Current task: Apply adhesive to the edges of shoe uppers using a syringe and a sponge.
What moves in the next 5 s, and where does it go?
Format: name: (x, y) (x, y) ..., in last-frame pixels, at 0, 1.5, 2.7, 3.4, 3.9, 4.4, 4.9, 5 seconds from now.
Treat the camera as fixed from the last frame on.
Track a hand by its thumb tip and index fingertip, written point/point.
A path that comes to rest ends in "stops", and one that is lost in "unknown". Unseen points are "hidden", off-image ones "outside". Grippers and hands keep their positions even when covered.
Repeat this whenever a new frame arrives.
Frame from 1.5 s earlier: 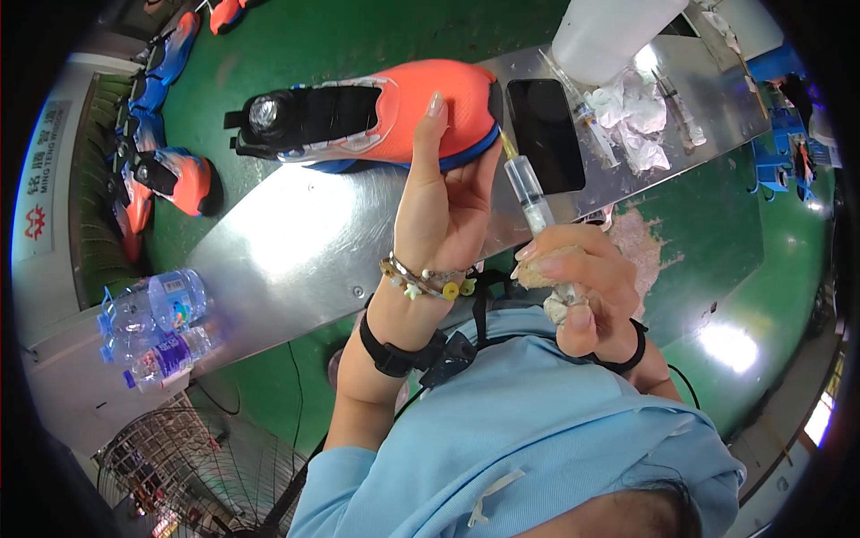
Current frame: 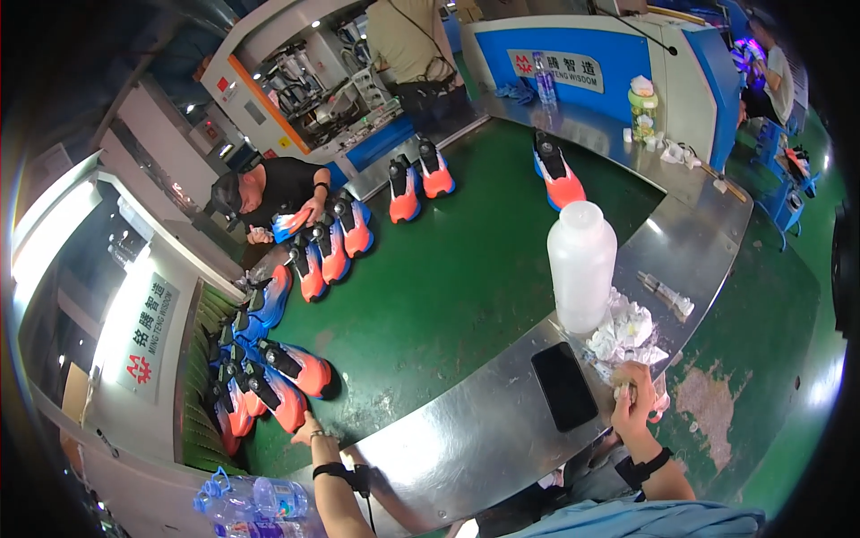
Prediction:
glue syringe with sponge wad: (617, 382) (608, 373) (606, 363) (608, 362) (609, 361) (608, 360) (603, 372) (608, 371)
left hand: (304, 410)/(288, 432) outside (448, 481)/(436, 462) stops
right hand: (620, 386)/(623, 368) (597, 385)/(617, 356) (593, 381)/(610, 347) (589, 382)/(615, 340) (593, 375)/(616, 337) (592, 375)/(614, 338) (593, 382)/(613, 349) (596, 383)/(616, 350)

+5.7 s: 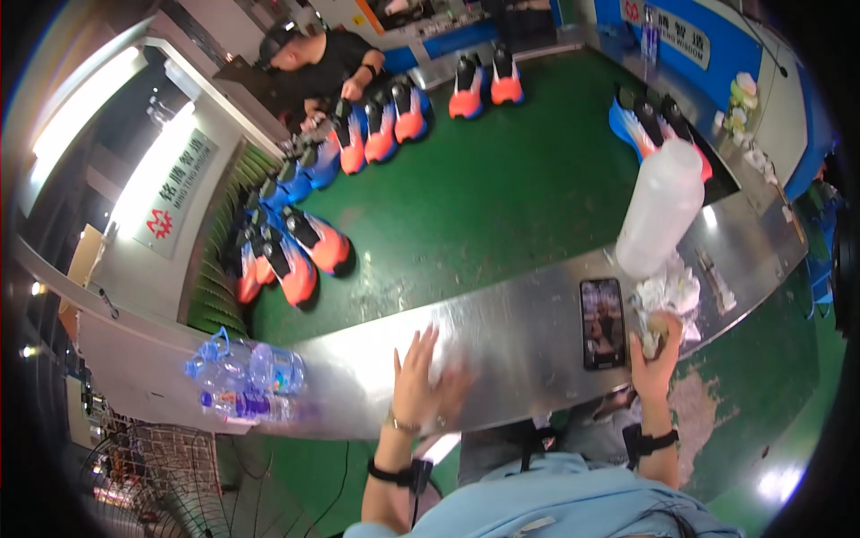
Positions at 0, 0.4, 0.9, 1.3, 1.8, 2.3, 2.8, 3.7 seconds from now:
glue syringe with sponge wad: (646, 331) (646, 322) (650, 316) (660, 315) (648, 308) (651, 307) (654, 313) (657, 313)
left hand: (450, 367)/(431, 330) (436, 381)/(426, 356) (438, 376)/(427, 351) (442, 370)/(430, 348) (425, 375)/(425, 362) (422, 370)/(422, 357) (440, 373)/(430, 349) (422, 375)/(423, 363)
right hand: (636, 338)/(661, 313) (642, 336)/(662, 309) (648, 328)/(667, 303) (658, 318)/(675, 297) (651, 316)/(669, 295) (654, 312)/(673, 290) (654, 318)/(670, 295) (659, 317)/(675, 295)

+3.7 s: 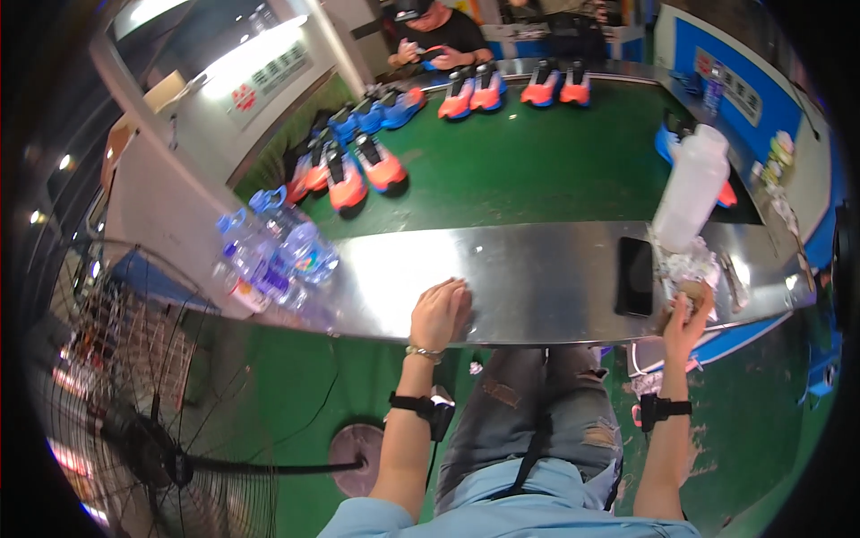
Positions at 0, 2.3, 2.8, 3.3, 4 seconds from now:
right hand: (683, 296)/(699, 281) (701, 297)/(708, 281) (695, 302)/(705, 285) (689, 298)/(698, 283) (694, 310)/(699, 296)

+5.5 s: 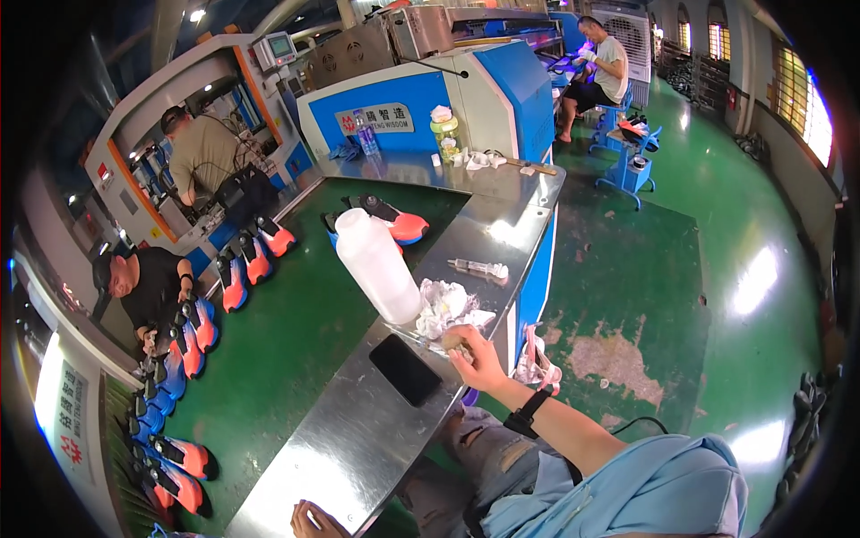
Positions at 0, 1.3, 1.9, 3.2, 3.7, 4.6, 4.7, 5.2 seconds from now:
right hand: (451, 353)/(450, 334) (457, 350)/(456, 333) (460, 350)/(457, 332) (469, 337)/(462, 320) (471, 341)/(465, 323) stops

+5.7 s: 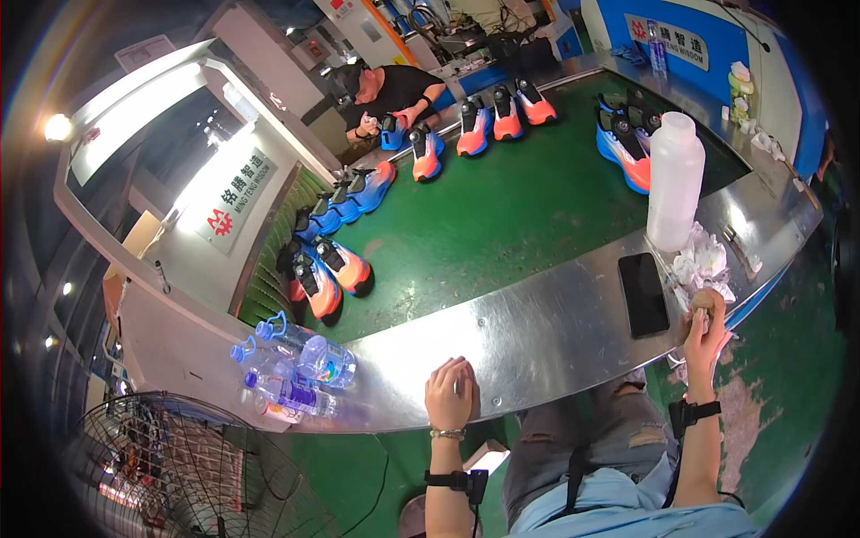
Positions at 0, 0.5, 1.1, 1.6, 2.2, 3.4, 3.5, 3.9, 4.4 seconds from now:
left hand: (465, 378)/(464, 364) (460, 375)/(461, 365) (455, 375)/(457, 364) (456, 373)/(458, 362) (454, 373)/(457, 362) (557, 523)/(542, 500) (558, 523)/(544, 500) (560, 514)/(566, 488) outside
right hand: (700, 310)/(706, 292) (693, 310)/(702, 290) (693, 310)/(703, 291) (693, 308)/(702, 291) (694, 307)/(703, 291) (707, 296)/(713, 278) stops

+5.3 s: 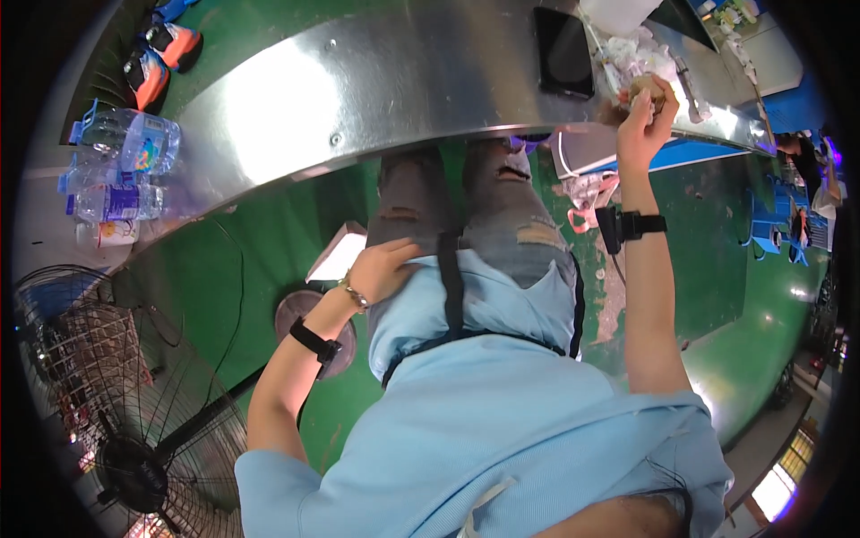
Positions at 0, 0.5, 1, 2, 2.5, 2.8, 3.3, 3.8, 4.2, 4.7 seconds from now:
left hand: (411, 265)/(418, 251) (507, 325)/(510, 296) (573, 304)/(578, 304) (441, 331)/(448, 278) (446, 325)/(449, 310) (425, 289)/(425, 294) (372, 250)/(376, 245) (446, 332)/(479, 307) (465, 327)/(484, 312) (404, 182)/(420, 168)

